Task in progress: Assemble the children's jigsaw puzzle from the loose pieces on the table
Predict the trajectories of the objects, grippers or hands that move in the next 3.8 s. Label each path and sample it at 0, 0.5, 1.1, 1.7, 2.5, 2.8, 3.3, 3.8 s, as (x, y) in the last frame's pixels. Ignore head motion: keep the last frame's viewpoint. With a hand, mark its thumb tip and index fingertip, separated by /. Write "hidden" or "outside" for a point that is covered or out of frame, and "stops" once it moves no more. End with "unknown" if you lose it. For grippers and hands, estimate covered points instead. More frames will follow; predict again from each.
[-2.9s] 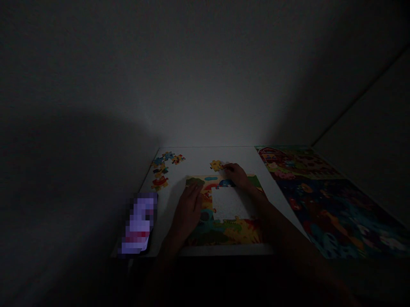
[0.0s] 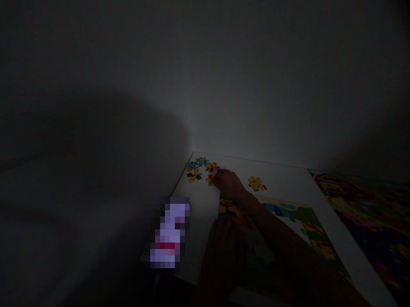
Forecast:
yellow puzzle piece with dark blue patch: (194, 175) (196, 182) (205, 178) (264, 232) (262, 239) stops
left hand: (237, 241)/(239, 223) (235, 241)/(239, 222) (237, 240)/(240, 224) (241, 241)/(241, 230) (241, 241)/(243, 231) (241, 241)/(242, 231) (244, 243)/(245, 233) (242, 242)/(245, 233)

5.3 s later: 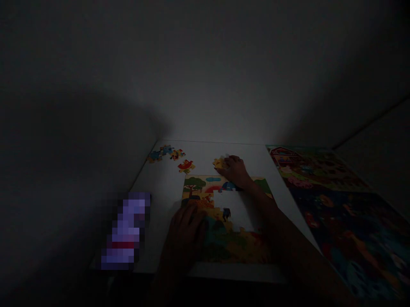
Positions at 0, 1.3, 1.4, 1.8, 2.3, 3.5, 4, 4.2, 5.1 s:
yellow puzzle piece: (220, 163) (227, 159) stops
orange, red and black puzzle piece: (177, 154) (177, 154) (177, 154) (176, 154) (180, 154) (220, 196) (219, 200) (218, 200) (222, 201)
right hand: (218, 169)/(223, 160) (230, 164)/(229, 158) (228, 163)/(226, 159) (176, 159)/(184, 153) (181, 155)/(184, 148) (223, 201)/(216, 190) (219, 201)/(212, 191) (217, 202)/(212, 195) (227, 191)/(223, 192)

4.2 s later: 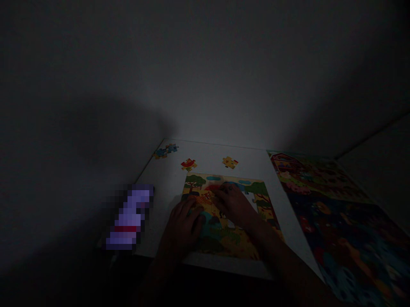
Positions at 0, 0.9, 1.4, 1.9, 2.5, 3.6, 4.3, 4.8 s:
light blue puzzle piece: (172, 148) (172, 148) (172, 148) (172, 148) (172, 148) hidden (232, 181) (233, 181)
left hand: (199, 216)/(203, 209) (199, 216)/(203, 208) (203, 215)/(206, 204) (222, 214)/(217, 194) (223, 215)/(216, 194) (220, 213)/(216, 195) (216, 209)/(216, 195) (215, 209)/(216, 196)
right hand: (215, 200)/(211, 193) (225, 190)/(221, 191) (242, 177)/(239, 176) (240, 178)/(237, 177) (195, 168)/(194, 164) unknown

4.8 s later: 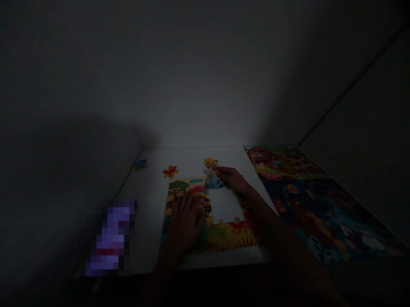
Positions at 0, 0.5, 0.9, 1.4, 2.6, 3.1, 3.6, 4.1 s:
light blue puzzle piece: (215, 180) (217, 196) (220, 213) (221, 212) (221, 180) (223, 170) (230, 165) (230, 165)
left hand: (201, 211)/(200, 198) (202, 210)/(200, 198) (202, 211)/(201, 198) (202, 211)/(202, 198) (227, 244)/(232, 232) (237, 256)/(236, 232) (236, 254)/(235, 229) (238, 255)/(237, 238)

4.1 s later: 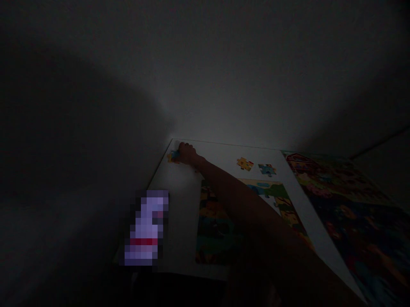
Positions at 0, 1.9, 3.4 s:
yellow puzzle piece: (245, 164) (245, 164) (252, 209)
blue and yellow puzzle piece: (174, 156) (267, 158) (270, 159)
left hand: (280, 274)/(278, 254) (272, 266)/(273, 254) (270, 266)/(275, 254)
right hand: (172, 160)/(177, 149) (270, 156)/(269, 152) (254, 216)/(254, 212)

